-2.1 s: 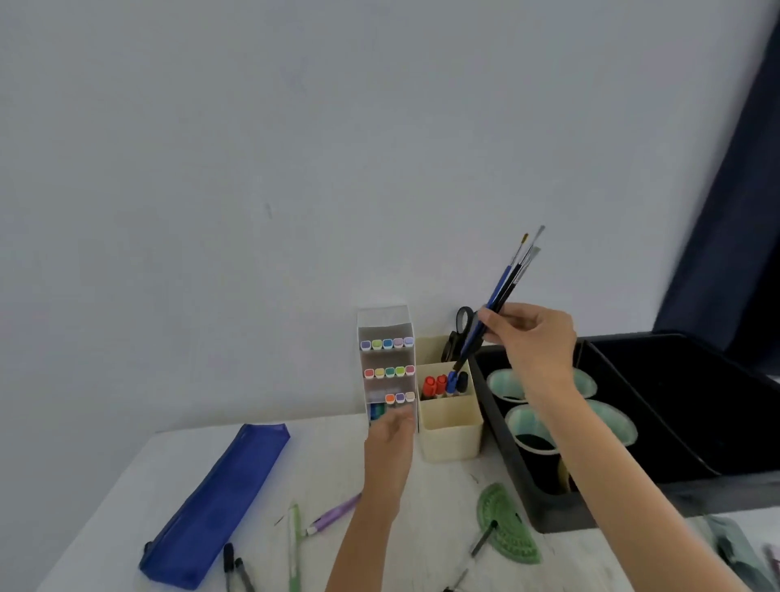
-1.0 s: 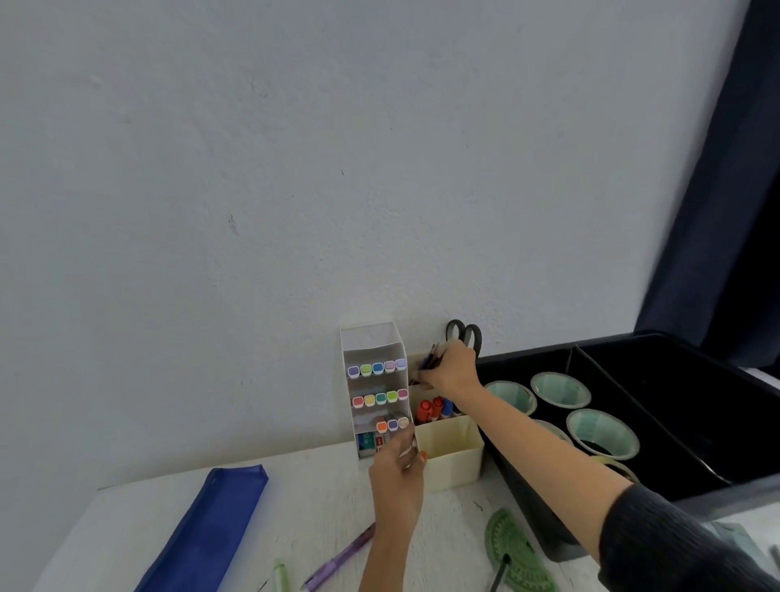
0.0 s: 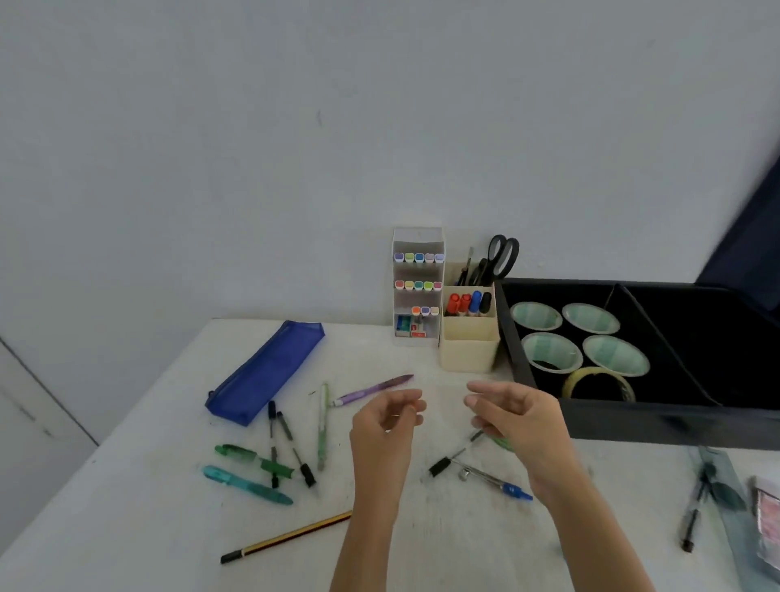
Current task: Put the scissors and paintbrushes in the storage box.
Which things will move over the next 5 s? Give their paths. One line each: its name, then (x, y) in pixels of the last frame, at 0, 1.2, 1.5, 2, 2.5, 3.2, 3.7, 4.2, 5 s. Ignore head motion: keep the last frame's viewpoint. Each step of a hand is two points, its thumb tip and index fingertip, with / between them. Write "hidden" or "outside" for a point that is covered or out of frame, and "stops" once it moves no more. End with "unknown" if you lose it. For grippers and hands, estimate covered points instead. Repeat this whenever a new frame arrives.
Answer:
black ballpoint pen: (295, 449) (319, 428) (359, 394) (426, 409) (468, 390) (497, 331) (494, 330) (489, 334) (489, 334)
black ballpoint pen: (273, 442) (273, 442) (268, 432) (330, 385) (402, 364) (456, 312) (476, 326) (485, 335) (485, 335)
black ballpoint pen: (457, 453) (457, 453) (457, 453) (457, 453) (457, 453) (457, 453) (457, 453) (457, 453) (506, 429)
left hand: (409, 404)/(421, 391) (264, 466)/(269, 447) (270, 439)/(264, 450) (327, 398)/(324, 393) (397, 357)/(384, 345) (461, 310)/(461, 289) (475, 330)/(482, 309) (469, 365)/(475, 344) (490, 431)/(488, 428)
right hand: (468, 400)/(467, 388) (319, 465)/(318, 458) (347, 445)/(353, 429) (395, 428)/(396, 419) (463, 381)/(463, 374) (506, 325)/(500, 316) (503, 324)/(505, 316) (516, 321)/(512, 312) (581, 463)/(571, 457)

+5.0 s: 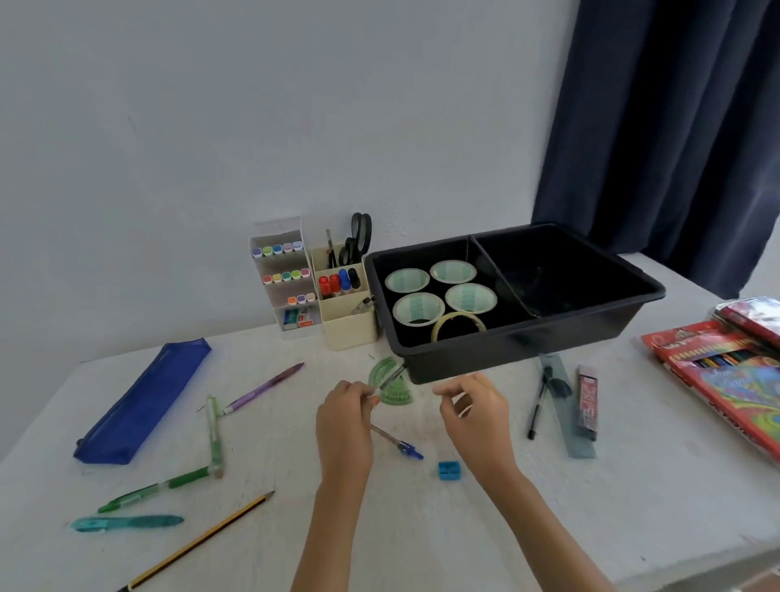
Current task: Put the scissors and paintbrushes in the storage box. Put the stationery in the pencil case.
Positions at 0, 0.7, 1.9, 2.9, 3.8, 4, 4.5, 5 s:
black ballpoint pen: (383, 385) (416, 371) (310, 291) (349, 301) hidden hidden hidden hidden
black ballpoint pen: (539, 404) (523, 396) (349, 297) (360, 300) hidden hidden hidden hidden
blue mesh pencil case: (143, 402) (143, 402) (143, 402) (143, 402) (143, 402) (155, 398) (158, 393) (171, 383)
left hand: (371, 391)/(371, 388) (411, 389)/(406, 379) (315, 300)/(311, 283) (351, 307)/(353, 287) (145, 387)/(131, 380) (79, 423)/(65, 429) (77, 413)/(90, 409) (134, 385)/(145, 385)
right hand: (445, 395)/(433, 392) (514, 402)/(524, 386) (354, 287)/(355, 277) (349, 307)/(341, 280) (207, 351)/(193, 348) (191, 349)/(202, 331) (181, 351)/(189, 337) (156, 395)/(201, 344)

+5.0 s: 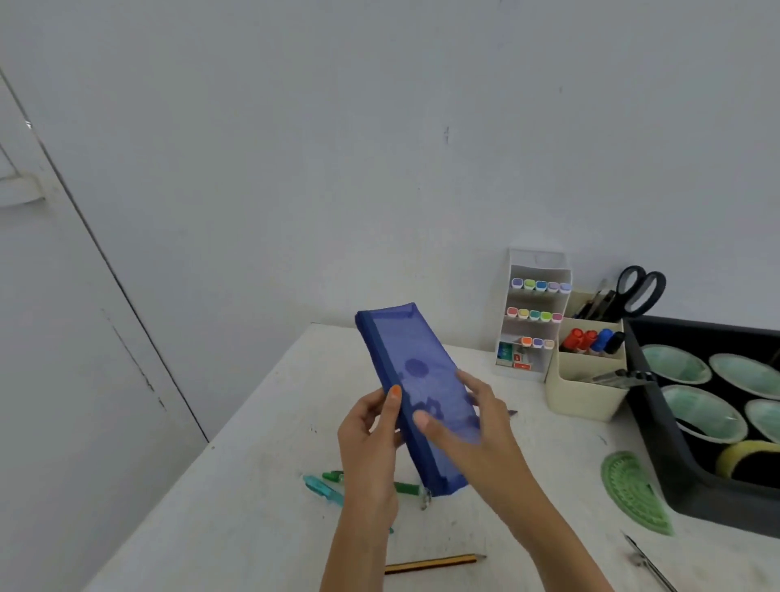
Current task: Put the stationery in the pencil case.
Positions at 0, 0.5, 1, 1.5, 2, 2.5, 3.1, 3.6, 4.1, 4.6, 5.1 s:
blue mesh pencil case: (420, 397) (464, 494) (427, 552) (325, 526) (294, 510) (280, 510) (227, 514) (253, 515) (242, 504) (253, 502) (307, 485)
yellow and black pencil: (417, 565) (417, 565) (417, 565) (415, 585) (428, 510) (273, 542) (234, 531) (258, 531) (246, 517) (259, 510) (281, 498)
teal pen: (335, 496) (335, 496) (335, 496) (335, 496) (335, 496) (342, 502) (351, 510) (273, 464) (255, 517) (267, 513) (290, 501)
dark green pen: (397, 487) (397, 487) (397, 487) (397, 487) (397, 487) (397, 487) (397, 487) (397, 487) (397, 487) (392, 458) (297, 514)
left hand: (397, 388)/(399, 388) (413, 469)/(386, 453) (339, 539)/(361, 486) (246, 554)/(237, 505) (239, 559)/(223, 504) (213, 549)/(207, 491) (161, 578)/(142, 529) (202, 558)/(183, 505) (185, 559)/(167, 507) (201, 550)/(184, 496) (261, 518)/(248, 467)
right hand: (417, 409)/(455, 367) (501, 518)/(490, 473) (483, 488)/(466, 472) (451, 583)/(441, 565) (491, 470)/(466, 435) (310, 494)/(276, 484) (369, 515)/(369, 505) (272, 479)/(253, 453) (392, 459)/(382, 432) (400, 439)/(401, 433) (299, 484)/(290, 448)

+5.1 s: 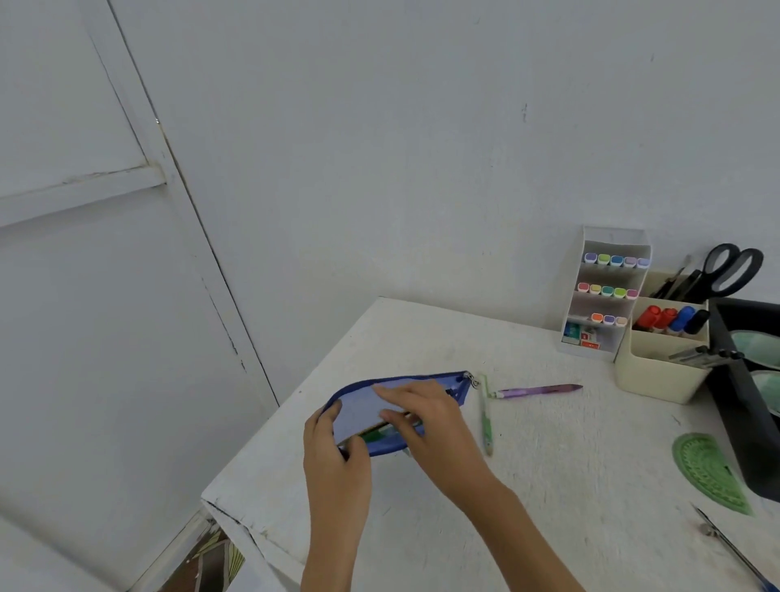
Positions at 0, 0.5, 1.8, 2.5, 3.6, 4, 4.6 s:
blue mesh pencil case: (388, 413) (379, 409) (430, 380) (434, 382) (571, 456) (613, 473) (649, 491)
yellow and black pencil: (365, 422) (381, 416) (438, 381) (442, 382) hidden hidden hidden
teal pen: (371, 427) (389, 421) hidden hidden hidden hidden hidden
dark green pen: (380, 432) (377, 427) (429, 389) (425, 388) (543, 449) hidden hidden
light green pen: (485, 415) (484, 407) (431, 382) (431, 382) (569, 454) (615, 479) (674, 504)
purple pen: (537, 391) (537, 391) (537, 391) (537, 346) (586, 470) (636, 497) (710, 529)
blue and metal drawing compass: (735, 552) (735, 552) (735, 552) (735, 552) (741, 558) outside (642, 507)
left hand: (350, 434)/(339, 395) (341, 432)/(328, 394) (394, 393)/(386, 356) (396, 392)/(390, 357) (519, 443)/(527, 403) (558, 465)/(561, 421) (595, 481)/(590, 436)
right hand: (382, 409)/(374, 382) (465, 419)/(487, 412) (495, 347)/(485, 335) (555, 329)/(565, 310) (750, 566)/(742, 556) (765, 483)/(763, 469) outside

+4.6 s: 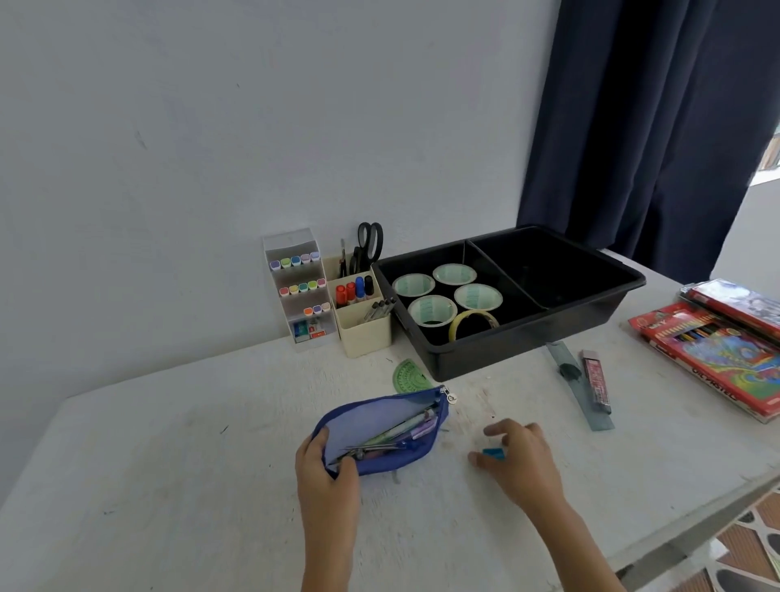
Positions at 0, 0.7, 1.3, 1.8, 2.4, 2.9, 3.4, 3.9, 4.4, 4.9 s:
blue mesh pencil case: (380, 432) (363, 436) (319, 439) (350, 438) (470, 405) (514, 392) (532, 400) (550, 403) (544, 405) (540, 407)
light green pen: (392, 432) (385, 431) (339, 435) hidden hidden hidden hidden hidden hidden hidden
purple pen: (412, 435) (397, 438) (351, 435) hidden hidden hidden hidden hidden hidden hidden
blue and metal drawing compass: (380, 448) (364, 453) (320, 453) (350, 451) hidden hidden hidden hidden hidden hidden
blue pencil sharpener: (494, 454) (365, 439) (322, 438) (358, 434) (464, 404) (504, 392) (524, 397) (527, 396) (522, 398) (521, 398)
green protractor: (409, 377) (409, 377) (410, 380) (359, 390) (461, 421) (504, 408) (522, 418) (534, 418) (529, 420) (532, 428)
translucent ruler: (579, 386) (579, 386) (579, 386) (579, 386) (566, 358) (586, 360) (505, 386) (524, 410) (521, 412) hidden
pink pencil lead case: (596, 381) (596, 381) (596, 381) (596, 381) (596, 381) (596, 381) (596, 381) (595, 371) (582, 342) (510, 415)
left hand: (345, 453)/(330, 419) (321, 463)/(305, 428) (281, 467)/(260, 438) (319, 461)/(302, 425) (427, 428)/(410, 396) (469, 414)/(451, 382) (485, 417)/(464, 388) (496, 430)/(488, 390) (490, 432)/(472, 389) (489, 425)/(467, 391)
right hand: (470, 448)/(486, 425) (414, 372)/(410, 363) (421, 433)/(420, 411) (379, 395)/(373, 387) (555, 379)/(557, 365) (610, 380)/(602, 382) (552, 381)/(536, 383) (599, 373)/(594, 360) (608, 364)/(601, 357) (574, 376)/(562, 362)

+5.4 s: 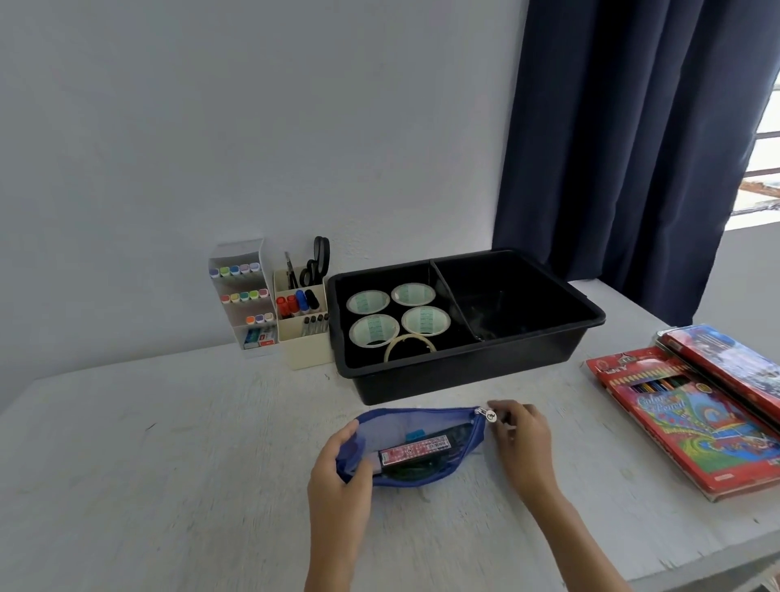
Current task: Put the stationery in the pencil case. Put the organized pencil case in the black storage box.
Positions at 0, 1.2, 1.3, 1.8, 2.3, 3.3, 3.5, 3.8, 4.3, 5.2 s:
blue mesh pencil case: (412, 446) (392, 453) (392, 453) (442, 450) (439, 427) (422, 406) stops
small black eraser: (505, 421) (365, 463) (362, 466) hidden hidden hidden hidden hidden hidden hidden
red and blue pencil box: (728, 367) (728, 367) (728, 367) (728, 367) (728, 367) (728, 367) (728, 367) (751, 379) (704, 384) (669, 403)
watercolor paint set: hidden hidden hidden hidden hidden hidden hidden hidden outside (751, 386)
left hand: (365, 457)/(359, 419) (462, 433)/(451, 434) (463, 437)/(453, 441) (380, 444)/(359, 430) (396, 432)/(370, 424) (603, 375)/(610, 362) (689, 363)/(702, 350) outside/(730, 354) (707, 383)/(681, 355) (771, 385)/(708, 369)
right hand: (496, 417)/(490, 402) (462, 457)/(454, 435) (465, 457)/(456, 438) (522, 431)/(516, 427) (522, 409)/(523, 395) (683, 372)/(670, 358) (765, 354)/(745, 340) (770, 369)/(759, 353) (734, 374)/(713, 358) (777, 391)/(762, 409)

